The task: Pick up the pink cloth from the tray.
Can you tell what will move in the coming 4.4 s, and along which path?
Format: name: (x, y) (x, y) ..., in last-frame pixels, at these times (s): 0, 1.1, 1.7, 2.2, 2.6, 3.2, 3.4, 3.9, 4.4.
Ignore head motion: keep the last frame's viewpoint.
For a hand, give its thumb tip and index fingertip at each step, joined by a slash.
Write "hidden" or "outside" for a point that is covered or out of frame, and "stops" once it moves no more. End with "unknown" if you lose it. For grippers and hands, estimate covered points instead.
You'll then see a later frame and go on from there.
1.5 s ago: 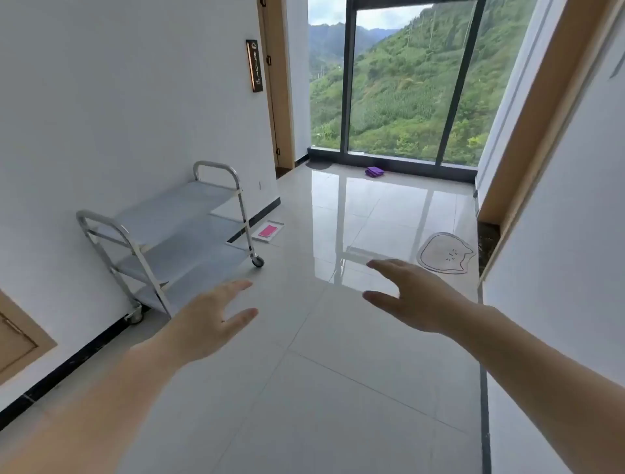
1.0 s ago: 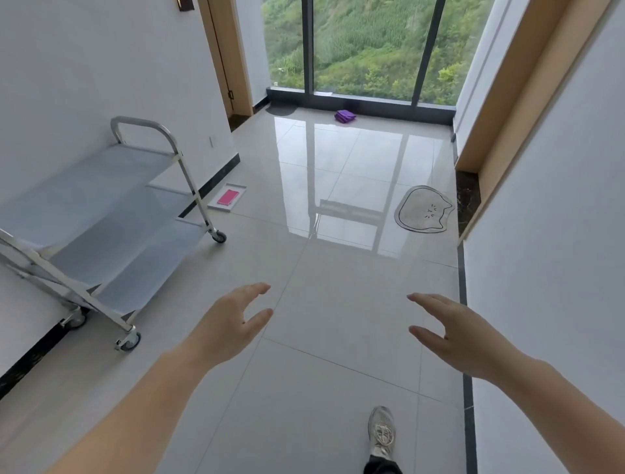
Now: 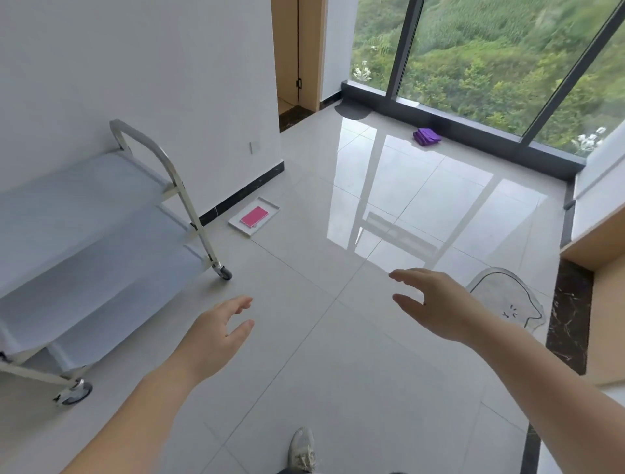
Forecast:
pink cloth: (254, 217) (254, 217) (254, 217) (254, 217) (254, 217) (255, 217) (253, 213) (224, 157) (186, 62)
left hand: (249, 320)/(252, 297) (290, 134)/(283, 128) (252, 110)/(246, 105) (248, 131)/(240, 130) (241, 181)/(233, 179) (246, 215)/(239, 213) (244, 212)/(237, 211) (223, 163)/(216, 163) (186, 72)/(187, 73)
right hand: (396, 297)/(387, 277) (346, 108)/(338, 104) (287, 86)/(280, 84) (265, 113)/(258, 115) (261, 174)/(259, 177) (261, 207)/(261, 209) (257, 202)/(257, 204) (226, 148)/(225, 153) (189, 36)/(185, 39)

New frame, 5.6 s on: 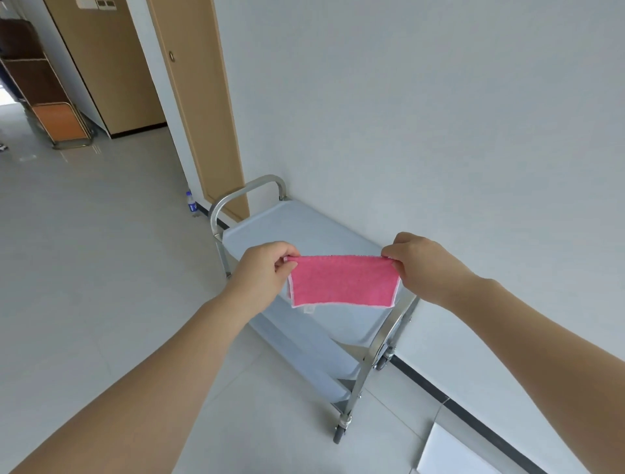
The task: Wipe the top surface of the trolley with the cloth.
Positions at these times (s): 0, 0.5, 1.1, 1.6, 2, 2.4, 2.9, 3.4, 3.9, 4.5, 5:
pink cloth: (344, 281) (344, 247) (333, 293) (337, 306) (343, 303) (382, 286) (386, 284) (328, 301) (341, 288) (377, 264) (354, 271)
left hand: (293, 262)/(301, 259) (312, 238)/(316, 237) (314, 267)/(320, 266) (297, 272)/(301, 271) (298, 276)/(306, 273) stops
right hand: (406, 260)/(389, 269) (388, 244)/(376, 246) (373, 308)/(365, 308) (326, 314)/(332, 306) (331, 314)/(339, 303) (378, 286)/(390, 279) (382, 283)/(395, 277) (315, 310)/(326, 301) (335, 294)/(341, 283) (370, 262)/(380, 256) (348, 268)/(359, 261)

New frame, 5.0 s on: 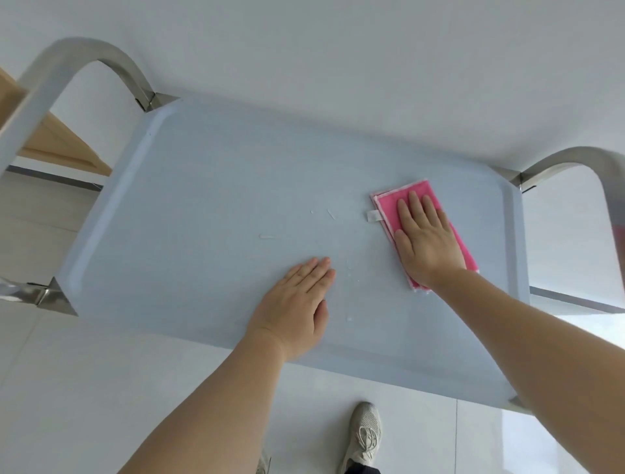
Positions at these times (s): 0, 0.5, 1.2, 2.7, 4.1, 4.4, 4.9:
pink cloth: (424, 235) (396, 333) (373, 334) (343, 226) (280, 244) (303, 182) (295, 182)
left hand: (321, 299)/(328, 270) (320, 299)/(326, 270) (211, 272)/(217, 250) (210, 269)/(220, 247) (158, 266)/(169, 238) (152, 262)/(163, 235) (151, 263)/(165, 238)
right hand: (400, 227)/(404, 198) (368, 322)/(382, 281) (343, 333)/(349, 292) (316, 221)/(321, 192) (259, 236)/(264, 205) (282, 173)/(290, 147) (271, 173)/(281, 145)

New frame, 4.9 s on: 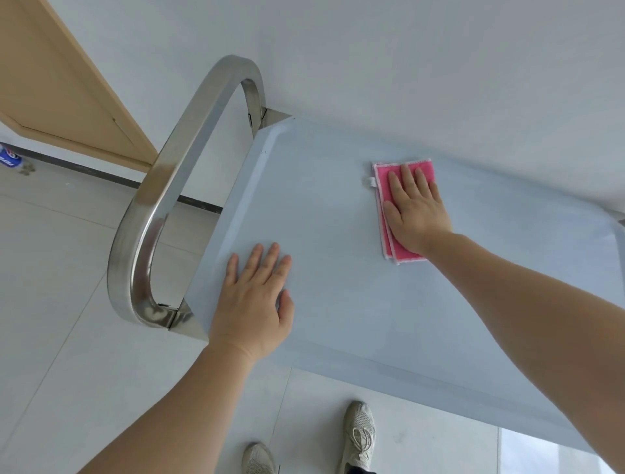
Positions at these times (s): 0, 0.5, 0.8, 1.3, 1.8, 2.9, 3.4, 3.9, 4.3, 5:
pink cloth: (409, 210) (355, 323) (351, 335) (328, 326) (354, 221) (296, 225) (307, 183) (299, 149) (274, 210) (270, 247)
left hand: (283, 290)/(284, 261) (282, 291)/(283, 262) (283, 292)/(284, 263) (240, 293)/(248, 268) (234, 295)/(247, 269) (234, 298)/(239, 269) (233, 298)/(240, 268) (232, 298)/(240, 255) (230, 297)/(240, 254) (173, 406)/(193, 382)
right hand: (388, 200)/(393, 171) (331, 318)/(336, 277) (327, 331)/(333, 287) (305, 327)/(297, 285) (332, 214)/(332, 183) (271, 220)/(270, 187) (283, 175)/(283, 146) (272, 143)/(273, 115) (247, 209)/(240, 177) (240, 247)/(235, 210)

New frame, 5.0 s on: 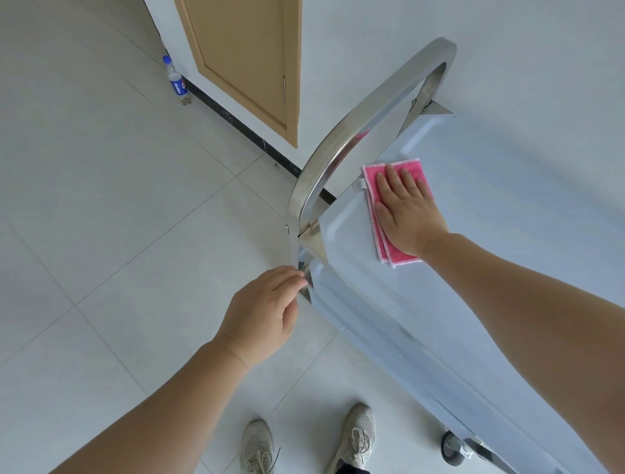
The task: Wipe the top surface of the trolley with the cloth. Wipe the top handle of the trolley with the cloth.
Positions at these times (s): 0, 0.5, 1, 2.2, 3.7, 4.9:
pink cloth: (399, 212) (363, 251) (339, 253) (326, 307) (348, 275) (577, 465)
left hand: (287, 294)/(302, 287) (264, 331)/(280, 319) (246, 342)/(265, 327) (296, 302)/(304, 292) (358, 287)/(355, 275) outside/(596, 463)
right hand: (377, 200)/(381, 170) (338, 239)/(343, 204) (316, 277)/(318, 229) (353, 304)/(346, 298) outside outside

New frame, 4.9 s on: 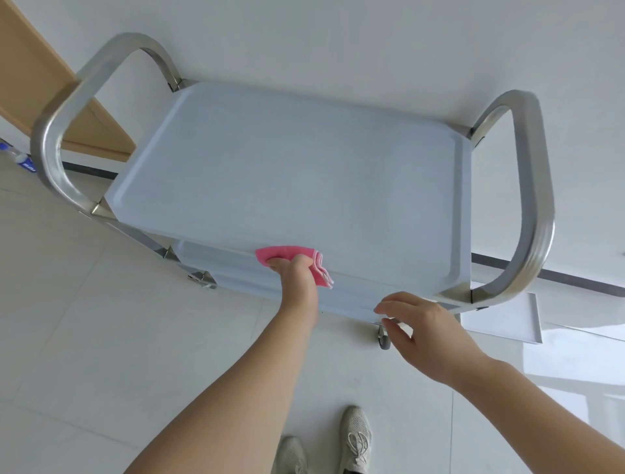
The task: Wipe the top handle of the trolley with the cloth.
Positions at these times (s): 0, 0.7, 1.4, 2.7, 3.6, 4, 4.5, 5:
pink cloth: (296, 259) (410, 287) (488, 350) (511, 177) (483, 231) (472, 299) (564, 339) outside
left hand: (309, 268)/(312, 252) (427, 292)/(411, 276) (493, 359)/(499, 337) (452, 186)/(456, 169) (451, 216)/(457, 197) (458, 266)/(464, 247) (431, 292)/(439, 276) (594, 70)/outside
right hand: (389, 321)/(376, 316) (559, 391)/(546, 387) (559, 371)/(552, 364) (517, 172)/(504, 180) (484, 253)/(477, 205) (474, 297)/(454, 273) (608, 364)/(556, 329) outside

